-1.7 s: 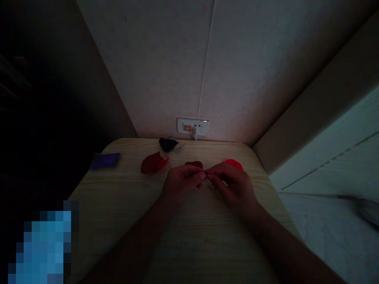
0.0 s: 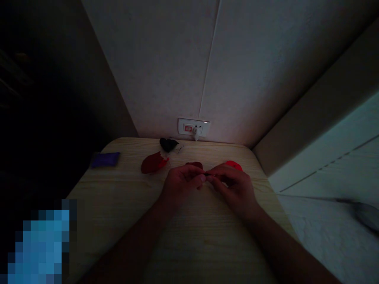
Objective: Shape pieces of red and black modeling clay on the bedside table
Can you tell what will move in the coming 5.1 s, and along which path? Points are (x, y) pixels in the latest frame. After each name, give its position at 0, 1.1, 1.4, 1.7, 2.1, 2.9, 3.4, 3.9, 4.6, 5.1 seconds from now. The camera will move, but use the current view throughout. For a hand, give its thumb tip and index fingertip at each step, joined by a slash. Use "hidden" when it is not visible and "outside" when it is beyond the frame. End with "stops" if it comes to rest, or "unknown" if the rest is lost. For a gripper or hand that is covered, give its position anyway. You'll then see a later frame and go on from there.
square dark red clay piece: (195, 166) (195, 166) (195, 166) (195, 166) (195, 166) (195, 166) (197, 173) (201, 177) (197, 183) (201, 184)
left hand: (207, 177)/(204, 174) (208, 177)/(205, 176) (207, 176)/(205, 176) (206, 174)/(205, 178) (206, 174)/(206, 179) (188, 170)/(190, 158) (193, 174)/(194, 156) (204, 174)/(202, 166) (209, 179)/(213, 172) (207, 177)/(207, 167)
right hand: (208, 179)/(206, 177) (208, 178)/(208, 177) (208, 178)/(208, 178) (208, 179)/(206, 176) (208, 179)/(206, 176) (211, 171)/(209, 174) (208, 173)/(205, 176) (209, 178)/(208, 175) stops

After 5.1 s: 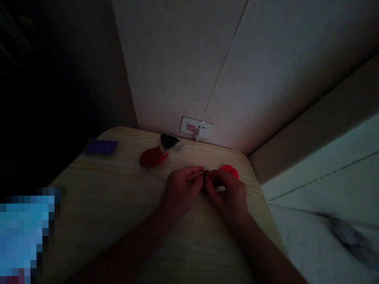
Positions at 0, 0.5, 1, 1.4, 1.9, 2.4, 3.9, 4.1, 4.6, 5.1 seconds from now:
left hand: (205, 178)/(206, 168) (201, 176)/(204, 167) (200, 177)/(201, 167) (201, 179)/(203, 168) (198, 170)/(198, 165) (198, 167)/(198, 165) (202, 172)/(198, 165) (201, 172)/(198, 165) (201, 171)/(198, 165) (195, 168)/(194, 163)
right hand: (207, 180)/(205, 176) (206, 181)/(205, 175) (206, 179)/(204, 174) (207, 178)/(204, 176) (216, 169)/(215, 166) (212, 169)/(212, 183) (206, 180)/(203, 177) (206, 180)/(203, 177) (206, 180)/(204, 174) (209, 171)/(208, 168)

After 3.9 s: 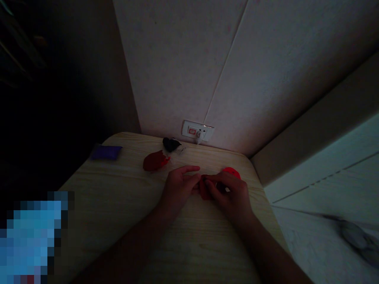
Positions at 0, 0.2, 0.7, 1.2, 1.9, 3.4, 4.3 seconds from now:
left hand: (204, 174)/(200, 168) (203, 175)/(200, 168) (203, 174)/(200, 168) (197, 171)/(196, 166) (186, 163)/(187, 162) (187, 167)/(190, 175) (183, 166)/(186, 172)
right hand: (208, 183)/(205, 179) (208, 183)/(205, 180) (209, 183)/(206, 177) (211, 174)/(210, 171) (208, 175)/(207, 173) (210, 182)/(206, 186) (181, 151)/(180, 157)

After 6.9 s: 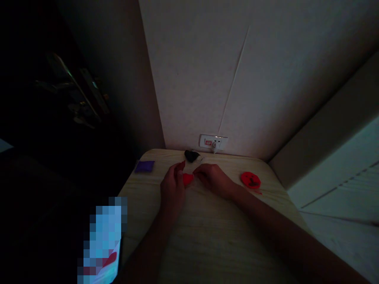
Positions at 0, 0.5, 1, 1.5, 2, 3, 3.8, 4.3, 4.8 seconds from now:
ragged dark red clay slab: (179, 167) (179, 167) (179, 168) (196, 174) (194, 176) (170, 173) (172, 175) stops
black clay lump: (191, 156) (191, 156) (191, 156) (191, 156) (191, 156) (191, 155) (209, 178) (215, 184) (214, 185)
left hand: (180, 170)/(182, 164) (179, 169)/(180, 163) (179, 169)/(179, 164) (194, 171)/(194, 167) (194, 171)/(196, 169) (174, 182)/(172, 165) (221, 173)/(215, 167) (228, 186)/(221, 179) (226, 190)/(222, 182)
right hand: (198, 175)/(192, 177) (238, 167)/(241, 186) (241, 180)/(241, 191) (219, 178)/(220, 181) (201, 181)/(195, 167) (198, 157)/(194, 155) (223, 181)/(220, 176) (232, 188)/(224, 183) (227, 190)/(225, 185)

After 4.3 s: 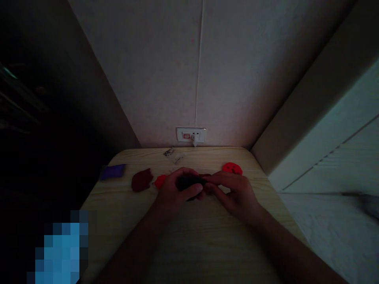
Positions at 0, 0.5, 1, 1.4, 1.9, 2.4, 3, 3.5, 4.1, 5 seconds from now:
black clay lump: (189, 184) (189, 185) (187, 187) (186, 186) (183, 186) (183, 186) (167, 178) (163, 156) (173, 153) (173, 154)
left hand: (203, 185)/(197, 177) (204, 188)/(199, 179) (202, 183)/(199, 178) (204, 186)/(199, 181) (201, 188)/(196, 183) (201, 187)/(195, 183) (172, 170)/(168, 166) (171, 149)/(167, 146) (175, 145)/(172, 148) (190, 175)/(196, 173)
right hand: (208, 186)/(199, 182) (204, 188)/(202, 182) (204, 189)/(199, 180) (205, 189)/(202, 189) (203, 192)/(201, 192) (205, 190)/(205, 189) (216, 172)/(211, 167) (207, 175)/(209, 176) (204, 179)/(207, 180) (208, 179)/(211, 175)

